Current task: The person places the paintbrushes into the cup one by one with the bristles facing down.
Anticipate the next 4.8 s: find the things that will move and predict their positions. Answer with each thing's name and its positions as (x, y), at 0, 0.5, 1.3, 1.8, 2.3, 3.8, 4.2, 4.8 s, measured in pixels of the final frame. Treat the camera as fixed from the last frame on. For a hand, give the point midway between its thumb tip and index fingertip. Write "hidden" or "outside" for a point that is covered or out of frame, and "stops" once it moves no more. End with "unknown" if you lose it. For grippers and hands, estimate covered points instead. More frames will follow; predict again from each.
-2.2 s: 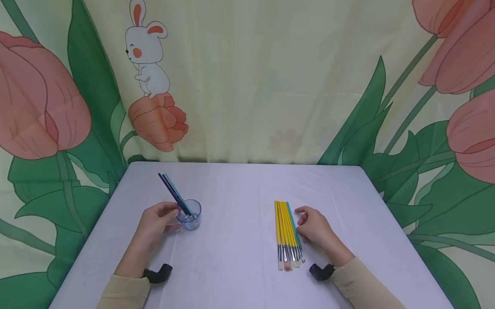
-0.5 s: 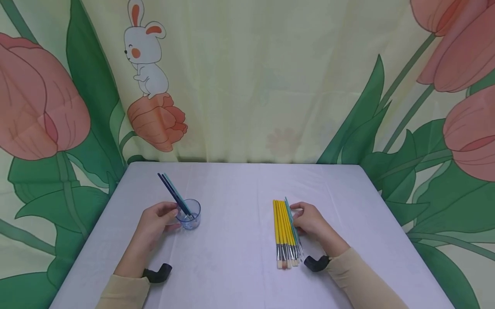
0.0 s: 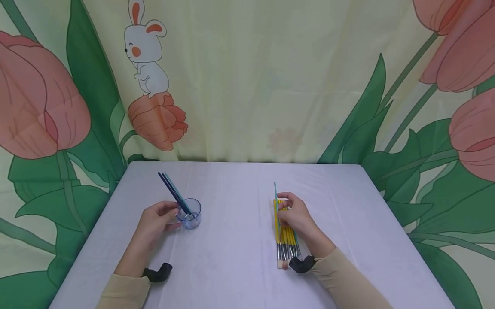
teal paintbrush: (277, 214) (256, 199) (221, 182) (203, 183) (196, 192) (181, 196) stops
right hand: (279, 205) (259, 190) (226, 175) (207, 175) (197, 184) (217, 190) (232, 192) (261, 199)

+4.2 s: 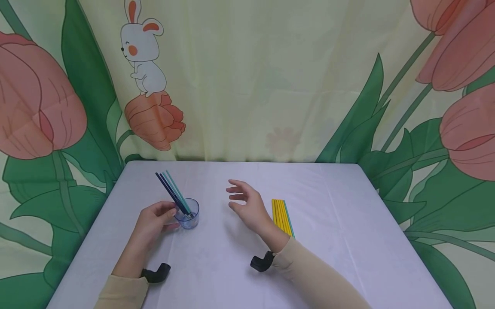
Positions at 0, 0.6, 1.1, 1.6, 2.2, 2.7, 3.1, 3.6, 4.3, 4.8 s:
teal paintbrush: (292, 229) (292, 229) (292, 229) (292, 229) (292, 229) (294, 229) (295, 228) (290, 224) (263, 211) (243, 198)
right hand: (230, 192) (259, 199) (277, 200) (292, 205) (293, 215) (295, 219) (295, 218) (288, 214) (262, 199) (246, 187)

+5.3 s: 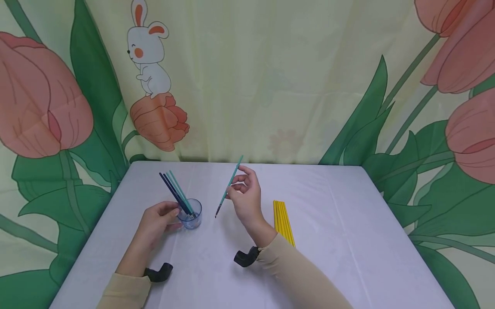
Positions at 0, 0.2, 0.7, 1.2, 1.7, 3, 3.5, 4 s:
teal paintbrush: (229, 186) (224, 183) (208, 184) (198, 192) (184, 195) stops
right hand: (234, 177) (230, 175) (213, 176) (200, 185) (202, 190) (241, 201) (267, 206) (289, 212)

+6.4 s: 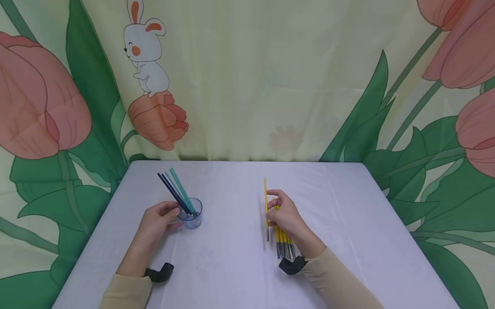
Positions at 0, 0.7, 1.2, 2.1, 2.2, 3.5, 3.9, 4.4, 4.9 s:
yellow paintbrush: (267, 212) (230, 194) (211, 180) (197, 191) (195, 192) (190, 193) stops
right hand: (268, 204) (233, 187) (214, 175) (199, 186) (197, 187) (223, 192) (239, 196) (262, 197) (281, 203)

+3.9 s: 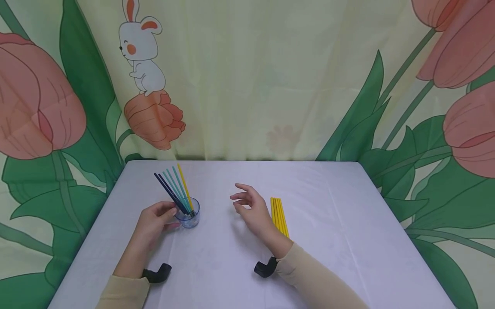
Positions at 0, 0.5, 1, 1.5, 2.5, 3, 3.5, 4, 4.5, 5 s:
yellow paintbrush: (286, 230) (286, 230) (286, 230) (286, 230) (287, 230) (289, 230) (277, 219) (258, 209) (241, 200) (225, 186)
right hand: (237, 195) (259, 197) (279, 202) (292, 205) (289, 219) (288, 219) (278, 211) (260, 199) (244, 190) (229, 177)

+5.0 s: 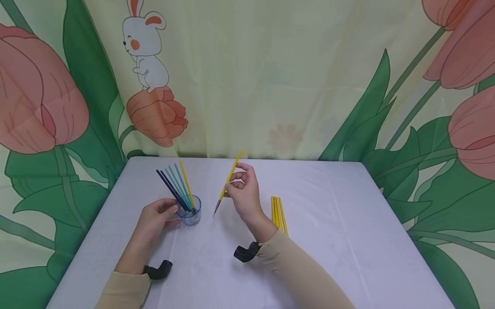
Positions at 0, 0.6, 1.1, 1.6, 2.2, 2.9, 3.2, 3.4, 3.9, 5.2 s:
yellow paintbrush: (227, 184) (209, 176) (198, 186) (190, 189) stops
right hand: (232, 175) (211, 170) (200, 178) (197, 183) (208, 188) (221, 196) (230, 199) (237, 201) (257, 203) (290, 209)

